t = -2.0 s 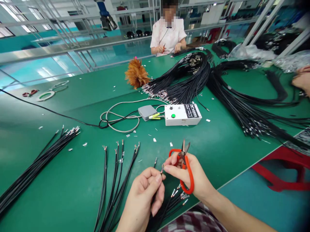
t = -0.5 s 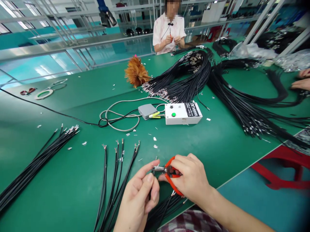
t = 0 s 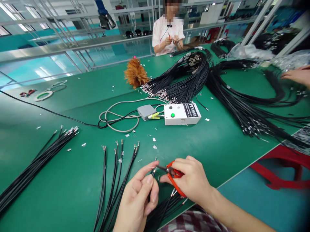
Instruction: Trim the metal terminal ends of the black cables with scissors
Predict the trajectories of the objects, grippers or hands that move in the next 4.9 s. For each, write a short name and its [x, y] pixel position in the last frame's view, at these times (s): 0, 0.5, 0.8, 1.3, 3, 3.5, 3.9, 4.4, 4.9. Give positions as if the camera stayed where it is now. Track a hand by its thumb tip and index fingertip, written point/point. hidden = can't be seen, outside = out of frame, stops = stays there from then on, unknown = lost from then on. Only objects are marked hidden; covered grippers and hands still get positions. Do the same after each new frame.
red-handled scissors: [172, 175] [172, 175] [178, 173] [181, 177] [179, 176] [188, 166] [188, 165] [187, 170] [187, 174]
black cable with metal tip: hidden hidden hidden hidden hidden [159, 204] [159, 197] [160, 187] [157, 184]
left hand: [155, 172]/[158, 163] [158, 173]/[158, 162] [159, 172]/[160, 166] [165, 177]/[167, 180] [137, 203]/[143, 193] unknown
right hand: [161, 173]/[174, 177] [164, 175]/[175, 175] [164, 175]/[180, 179] [170, 175]/[182, 177] [167, 176]/[171, 180] [172, 165]/[179, 169] [172, 162]/[172, 169] [173, 173]/[174, 175] [170, 178]/[174, 175]

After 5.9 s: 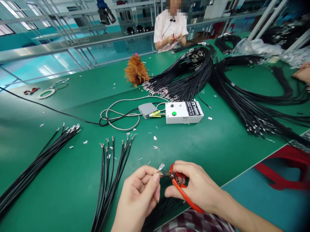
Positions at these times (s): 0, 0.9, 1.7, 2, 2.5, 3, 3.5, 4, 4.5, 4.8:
red-handled scissors: [178, 181] [180, 180] [185, 166] [187, 168] [185, 165] [177, 180] [179, 180] [175, 180] [182, 168] [183, 167]
left hand: [163, 171]/[161, 178] [166, 172]/[162, 183] [169, 175]/[165, 181] [166, 175]/[166, 184] [160, 175]/[163, 176] [161, 172]/[161, 175] [163, 174]/[164, 179] [161, 174]/[161, 181] [164, 178]/[164, 180] [159, 178]/[162, 181]
right hand: [166, 192]/[182, 186] [168, 191]/[185, 185] [164, 173]/[175, 169] [166, 173]/[176, 169] [164, 170]/[175, 167] [162, 189]/[181, 184] [164, 190]/[183, 187] [162, 188]/[178, 189] [162, 174]/[172, 169] [163, 174]/[172, 168]

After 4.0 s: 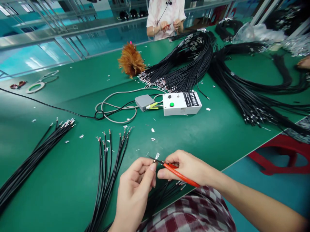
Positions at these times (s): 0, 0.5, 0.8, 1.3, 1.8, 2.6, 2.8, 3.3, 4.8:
red-handled scissors: [172, 169] [179, 158] [180, 157] [175, 151] [181, 155] [174, 163] [171, 160] [166, 163] [168, 163]
black cable with metal tip: [152, 168] [152, 171] [152, 170] [160, 183] [155, 169] [150, 166] [144, 168] [146, 169] [148, 168]
left hand: [158, 165]/[158, 171] [161, 168]/[162, 170] [157, 168]/[159, 171] [164, 174]/[165, 185] [162, 162]/[160, 172] [154, 160]/[155, 153] [148, 158]/[150, 150] [151, 162]/[154, 153] [152, 160]/[152, 152]
right hand: [159, 178]/[175, 178] [159, 164]/[168, 160] [160, 164]/[169, 158] [160, 149]/[165, 148] [161, 161]/[171, 156] [157, 160]/[164, 160] [159, 162]/[168, 160] [156, 162]/[168, 163] [158, 161]/[170, 165]

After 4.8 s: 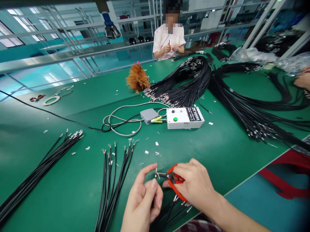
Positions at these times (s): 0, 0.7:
red-handled scissors: [174, 179] [190, 161]
left hand: [158, 176]/[157, 166] [162, 180]/[162, 185]
right hand: [163, 177]/[176, 181] [189, 142]/[185, 160]

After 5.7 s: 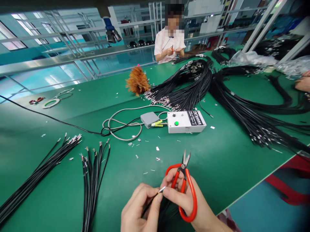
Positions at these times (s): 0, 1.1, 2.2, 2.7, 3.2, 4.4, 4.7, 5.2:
red-handled scissors: [184, 180] [173, 198] [183, 194] [176, 181] [176, 162] [176, 188] [172, 189] [168, 192]
black cable with metal tip: [152, 200] [145, 195] [137, 199] [148, 198] [151, 201] [148, 197] [142, 198] [146, 199]
right hand: [164, 189]/[167, 181] [161, 211]/[179, 204] [164, 203]/[182, 200] [157, 188]/[166, 185] [166, 162]/[168, 160] [158, 188]/[164, 188] [161, 194]/[172, 189] [159, 191]/[171, 194]

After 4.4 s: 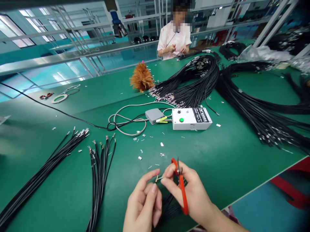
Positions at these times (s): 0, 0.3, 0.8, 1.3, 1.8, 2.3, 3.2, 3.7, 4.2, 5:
red-handled scissors: [181, 182] [176, 183] [173, 186] [177, 180] [199, 162] [197, 170] [195, 184] [191, 186] [197, 179] [193, 182]
black cable with metal tip: [155, 188] [149, 188] [153, 189] [151, 187] [129, 188] stops
black cable with metal tip: hidden hidden hidden hidden [173, 190] [167, 202] [167, 187] [165, 185] [169, 191] [168, 186]
left hand: [158, 181]/[159, 172] [154, 180]/[157, 170] [157, 181]/[158, 172] [154, 178]/[155, 169] [159, 197]/[163, 187] [168, 204]/[165, 206] [171, 184]/[169, 190] [171, 185]/[169, 190] [172, 190]/[176, 196] [165, 188]/[171, 192]
right hand: [163, 180]/[169, 181] [165, 186]/[177, 183] [163, 184]/[175, 187] [166, 177]/[177, 184] [197, 143]/[190, 162] [182, 166]/[183, 173] [176, 191]/[179, 184] [172, 193]/[176, 185] [175, 184]/[181, 180] [178, 184]/[180, 178]

